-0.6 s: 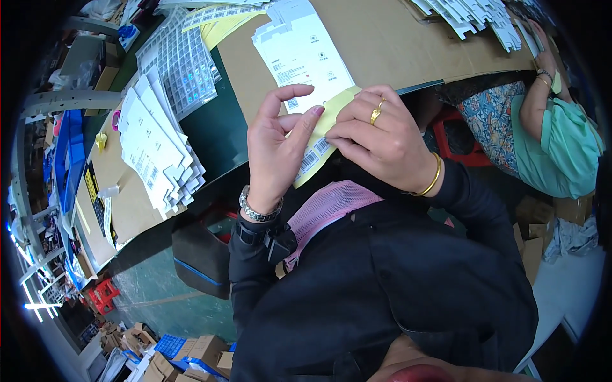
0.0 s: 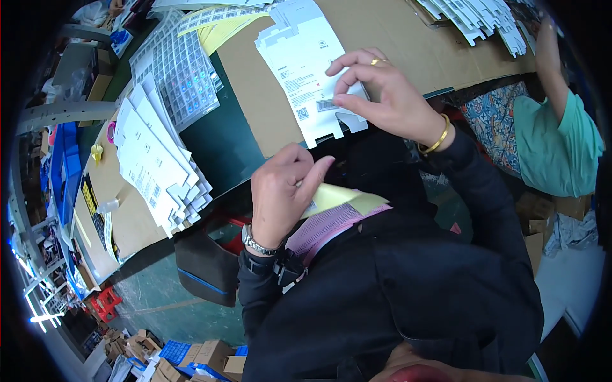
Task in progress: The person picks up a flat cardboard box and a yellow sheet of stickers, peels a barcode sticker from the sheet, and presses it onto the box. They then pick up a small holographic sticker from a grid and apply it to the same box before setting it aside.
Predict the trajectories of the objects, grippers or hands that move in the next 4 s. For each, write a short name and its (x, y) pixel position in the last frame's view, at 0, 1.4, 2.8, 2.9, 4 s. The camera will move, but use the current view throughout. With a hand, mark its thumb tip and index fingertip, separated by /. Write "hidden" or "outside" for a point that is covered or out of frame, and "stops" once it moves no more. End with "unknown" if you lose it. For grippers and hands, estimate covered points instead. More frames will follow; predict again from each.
yellow sticker backing sheet: (337, 199) (311, 169) (312, 168) (312, 168) (327, 162)
barcode sticker: (327, 104) (313, 113) (312, 114) (312, 114) (324, 105)
flat white cardboard box: (308, 74) (308, 74) (308, 74) (308, 74) (317, 65)
left hand: (327, 167)/(320, 164) (315, 142)/(313, 128) (316, 142)/(312, 128) (316, 142)/(312, 127) (319, 128)/(308, 128)
right hand: (342, 102)/(347, 96) (327, 107)/(333, 104) (326, 108)/(332, 107) (326, 108)/(332, 107) (368, 101)/(370, 80)

